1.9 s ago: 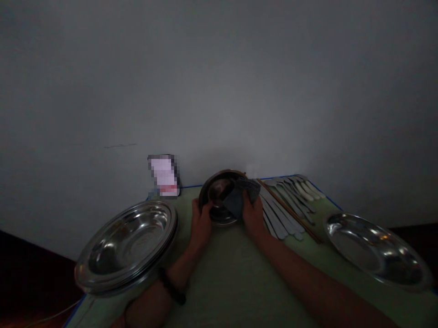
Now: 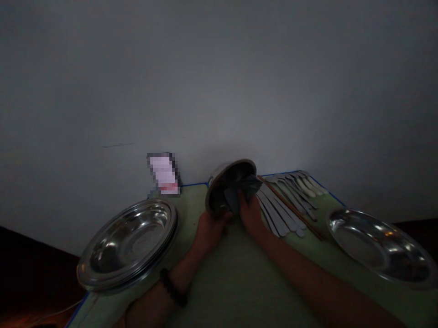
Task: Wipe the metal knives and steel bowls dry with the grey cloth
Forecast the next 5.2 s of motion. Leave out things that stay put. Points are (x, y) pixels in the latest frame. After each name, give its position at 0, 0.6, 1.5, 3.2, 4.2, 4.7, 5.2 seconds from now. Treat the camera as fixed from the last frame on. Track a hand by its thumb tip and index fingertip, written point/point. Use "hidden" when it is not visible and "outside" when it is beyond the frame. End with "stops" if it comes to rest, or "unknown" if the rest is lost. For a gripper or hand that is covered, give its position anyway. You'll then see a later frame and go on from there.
left hand: (232, 213)/(229, 217) (228, 208)/(226, 209) (218, 202)/(215, 204) (227, 209)/(224, 208) (226, 207)/(222, 200) stops
right hand: (239, 189)/(236, 189) (243, 187)/(242, 183) stops

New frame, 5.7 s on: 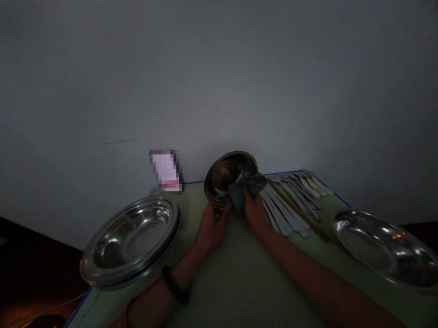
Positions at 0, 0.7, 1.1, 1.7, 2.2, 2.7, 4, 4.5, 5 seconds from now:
small steel bowl: (231, 180) (235, 182) (238, 178) (237, 178) (247, 183) (242, 175) (239, 178) (236, 178) (230, 180)
grey cloth: (245, 190) (242, 189) (251, 189) (249, 189) (254, 192) (253, 188) (250, 189) stops
left hand: (229, 206)/(226, 201) (230, 209)/(229, 206) (221, 201)/(220, 199) (221, 201)/(220, 197) (232, 210)/(236, 201) (222, 200)/(221, 196) (223, 203)/(222, 201) (221, 201)/(221, 199) (230, 207)/(230, 203)
right hand: (245, 184)/(241, 183) (234, 190)/(240, 185) (250, 183)/(247, 182) (246, 184)/(245, 182) (249, 182)/(246, 183) (248, 182)/(247, 181) (244, 183)/(244, 181) stops

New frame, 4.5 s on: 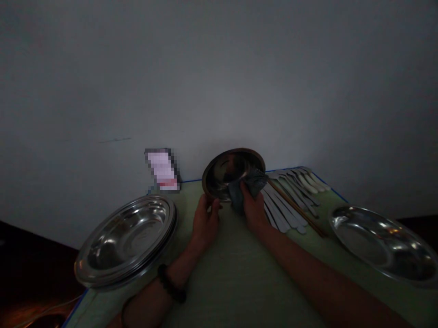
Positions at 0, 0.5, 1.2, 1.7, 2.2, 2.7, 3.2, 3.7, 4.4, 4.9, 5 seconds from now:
small steel bowl: (233, 176) (227, 178) (227, 178) (227, 178) (227, 178) (227, 177) (228, 177) (225, 179) (234, 186) (230, 189) (229, 188)
left hand: (218, 199)/(218, 197) (227, 205)/(228, 201) (228, 206)/(228, 203) (228, 205)/(227, 202) (228, 205)/(228, 201) (228, 206)/(227, 202) (225, 203)/(221, 194) (216, 195)/(213, 194) (228, 208)/(221, 191) (225, 208)/(222, 200) (226, 208)/(223, 203)

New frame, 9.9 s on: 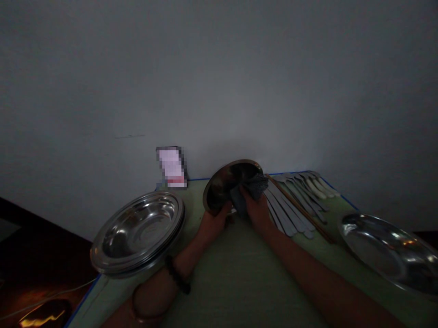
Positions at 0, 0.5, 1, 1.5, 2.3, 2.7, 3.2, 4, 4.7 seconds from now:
small steel bowl: (233, 187) (233, 188) (234, 188) (238, 188) (237, 188) (239, 189) (237, 188) (241, 185) (241, 179)
grey cloth: (248, 190) (248, 192) (248, 191) (248, 193) (250, 191) (252, 191) (251, 190) (256, 191) (257, 189)
left hand: (232, 202)/(231, 203) (232, 202)/(231, 208) (233, 202)/(231, 210) (233, 202)/(229, 208) (235, 205)/(231, 206) (235, 206)/(231, 212) (233, 206)/(231, 210) (225, 198)/(217, 193) (226, 198)/(220, 200)
right hand: (241, 186)/(240, 185) (241, 186)/(240, 185) (241, 187)/(240, 185) (234, 192)/(240, 185) (240, 187)/(242, 185) (244, 185)/(244, 183) (243, 185)/(242, 184) (247, 183)/(247, 180) (250, 182)/(249, 180)

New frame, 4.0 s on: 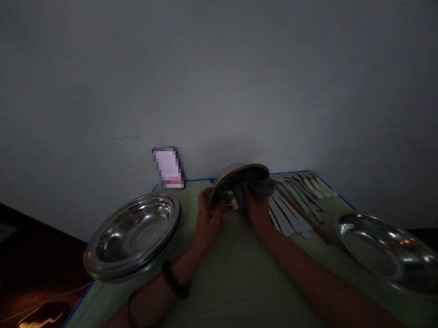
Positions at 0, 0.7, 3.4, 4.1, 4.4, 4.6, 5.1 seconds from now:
small steel bowl: (238, 186) (238, 180) hidden (226, 198) (228, 198) stops
grey cloth: (253, 191) (254, 189) (249, 188) (219, 205) (241, 194) (246, 189) (224, 205)
right hand: (244, 184)/(245, 181) (247, 183)/(246, 181) (232, 191)/(230, 188) (214, 214)/(211, 214) (235, 206)/(232, 203) (234, 190)/(229, 186) (216, 214)/(209, 208)

